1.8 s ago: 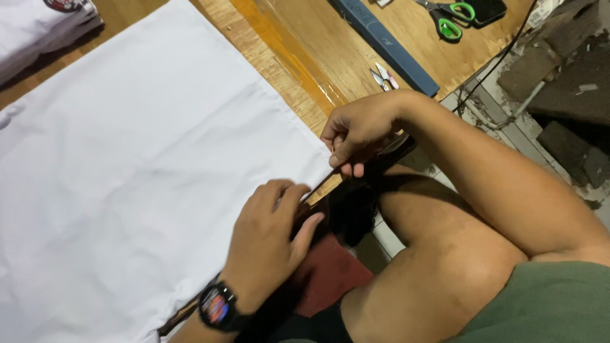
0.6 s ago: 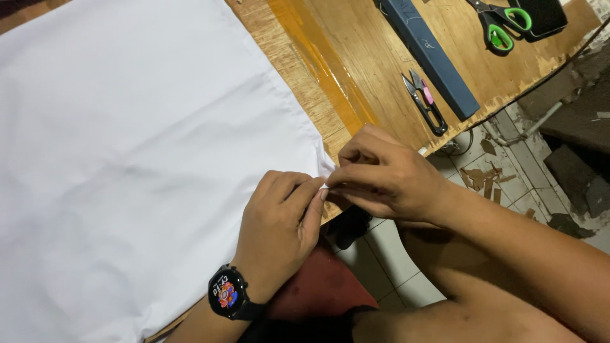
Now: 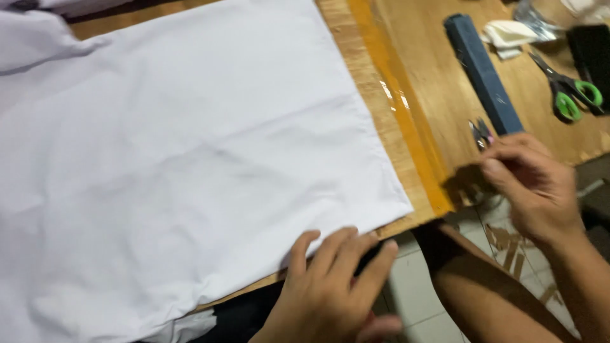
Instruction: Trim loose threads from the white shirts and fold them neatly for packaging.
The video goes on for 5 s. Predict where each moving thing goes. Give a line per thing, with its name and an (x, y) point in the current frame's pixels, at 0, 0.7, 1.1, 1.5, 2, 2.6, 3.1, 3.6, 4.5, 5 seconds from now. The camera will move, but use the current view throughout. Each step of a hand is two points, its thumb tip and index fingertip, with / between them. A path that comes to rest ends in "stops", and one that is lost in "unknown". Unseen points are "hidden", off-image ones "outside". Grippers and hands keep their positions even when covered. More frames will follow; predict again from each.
white short-sleeved shirt: (148, 171) (148, 171) (135, 176) (137, 167) (151, 171) (154, 171) (138, 165) (140, 156) (160, 182) (158, 170)
left hand: (404, 329)/(390, 244) (155, 134)/(114, 95) (163, 154)/(114, 58) (60, 96)/(39, 51) (113, 131)/(57, 55) (106, 127)/(55, 55) (106, 118)/(88, 54) (127, 126)/(104, 51) outside/(136, 332) (212, 307)/(199, 253)
right hand: (488, 163)/(484, 160) (237, 138)/(209, 101) (201, 54)/(213, 6) (261, 18)/outside (88, 70)/(89, 69) (322, 24)/outside (301, 47)/(309, 10) (265, 77)/(285, 19) (409, 230)/(413, 221) (404, 228)/(401, 226)

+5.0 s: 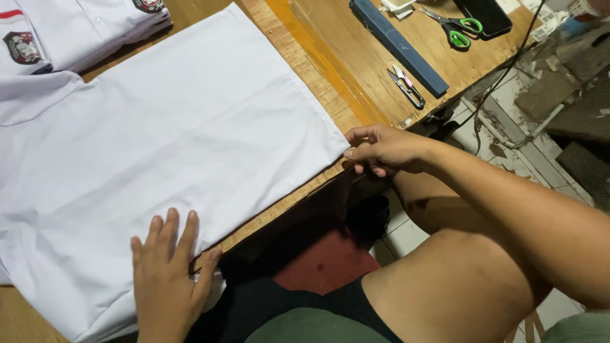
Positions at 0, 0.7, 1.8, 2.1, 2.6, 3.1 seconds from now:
white short-sleeved shirt: (148, 162) (161, 159) (149, 167) (149, 167) (114, 176) (111, 163)
left hand: (216, 254)/(195, 215) (188, 234)/(161, 209) outside outside (134, 225)/(93, 173) (239, 106)/(254, 93)
right hand: (345, 157)/(343, 157) (323, 130)/(327, 100) (244, 155)/(232, 114) (245, 143)/(238, 101) (279, 89)/(286, 85) (260, 130)/(251, 120)

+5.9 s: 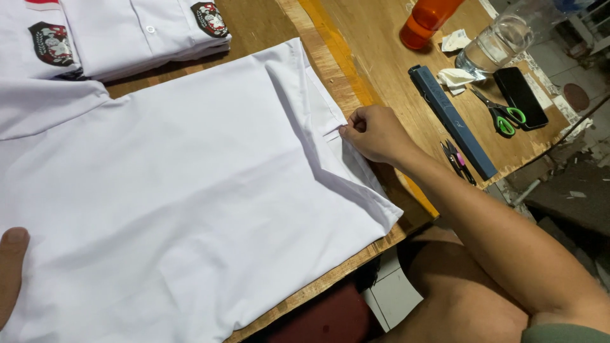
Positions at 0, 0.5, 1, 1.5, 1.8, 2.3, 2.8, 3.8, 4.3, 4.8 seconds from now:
white short-sleeved shirt: (143, 214) (149, 210) (151, 207) (168, 188) (176, 180) (177, 174) (179, 168) stops
black and pink thread snips: (458, 162) (458, 162) (458, 162) (457, 149) (427, 144) (399, 126) (386, 112) (364, 130) stops
right hand: (341, 128)/(351, 139) (342, 128)/(336, 99) (416, 134)/(419, 121) (451, 159)/(456, 131) (426, 144)/(418, 123) (402, 137)/(408, 112) (387, 116)/(383, 115) (349, 133)/(352, 123) stops

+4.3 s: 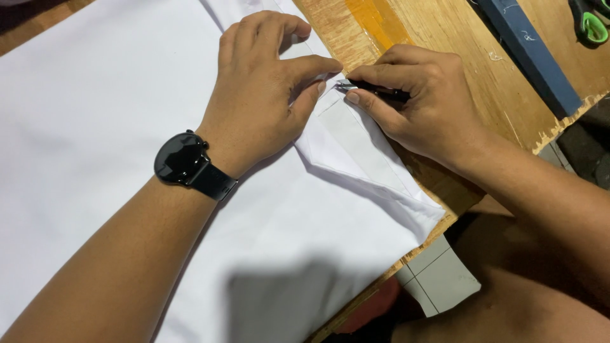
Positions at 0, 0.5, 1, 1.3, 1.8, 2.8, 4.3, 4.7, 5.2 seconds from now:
white short-sleeved shirt: (86, 210) (84, 210) (83, 211) (83, 211) (82, 213) (80, 215) (108, 243) (117, 284) (83, 282)
black and pink thread snips: (376, 90) (375, 89) (375, 88) (376, 88) (374, 87) (377, 86) (466, 51) stops
left hand: (321, 83)/(340, 71) (320, 82)/(340, 71) (320, 82)/(340, 70) (320, 82)/(340, 70) (322, 83)/(340, 70) (323, 84)/(339, 69) (245, 7)/outside outside (247, 9)/outside
right hand: (345, 91)/(349, 76) (344, 91)/(349, 75) (345, 89)/(349, 75) (346, 89)/(350, 75) (345, 90)/(349, 74) (347, 87)/(352, 73) (394, 224)/(428, 206) (430, 215)/(438, 172) (368, 148)/(356, 85)

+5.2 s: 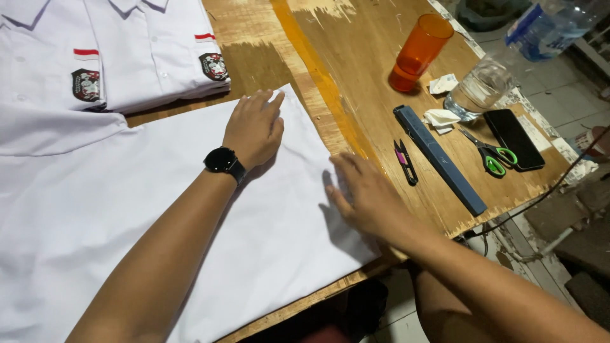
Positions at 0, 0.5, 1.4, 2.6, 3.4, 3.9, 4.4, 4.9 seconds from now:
white short-sleeved shirt: (152, 224) (162, 226) (160, 228) (154, 237) (144, 257) (145, 260) (141, 254) (148, 204)
left hand: (282, 118)/(282, 97) (259, 135)/(255, 103) (117, 176)/(102, 144) (87, 324)/(71, 271) outside outside outside outside
right hand: (328, 193)/(328, 160) (287, 110)/(303, 92) (265, 121)/(267, 94) (311, 236)/(318, 187) (356, 282)/(331, 282) (366, 285)/(351, 274) (372, 275)/(363, 270) (335, 176)/(338, 175)

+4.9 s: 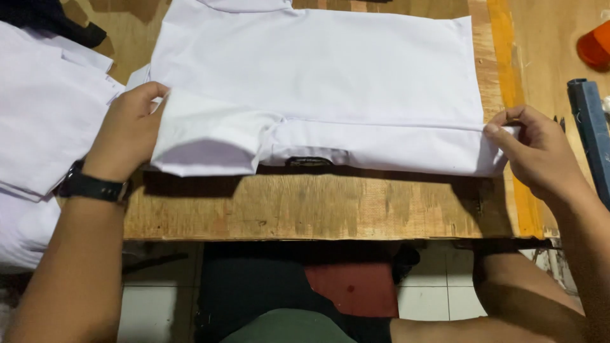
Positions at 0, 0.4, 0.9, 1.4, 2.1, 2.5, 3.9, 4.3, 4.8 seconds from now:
white short-sleeved shirt: (310, 91) (306, 86) (310, 87) (305, 97) (301, 95) (300, 98) (295, 95) stops
left hand: (172, 102)/(173, 112) (213, 143)/(211, 108) (181, 121)/(148, 111) (169, 132)/(134, 117) (323, 229)/(329, 161) (340, 211)/(324, 154) (397, 233)/(428, 176) (398, 234)/(428, 175) (395, 235)/(422, 177)
right hand: (489, 132)/(491, 133) (473, 136)/(482, 122) (480, 141)/(496, 129) (468, 148)/(489, 138) (467, 147)/(482, 134) (473, 146)/(486, 132) (549, 162)/(573, 140) (432, 211)/(477, 174) (458, 157)/(499, 126)

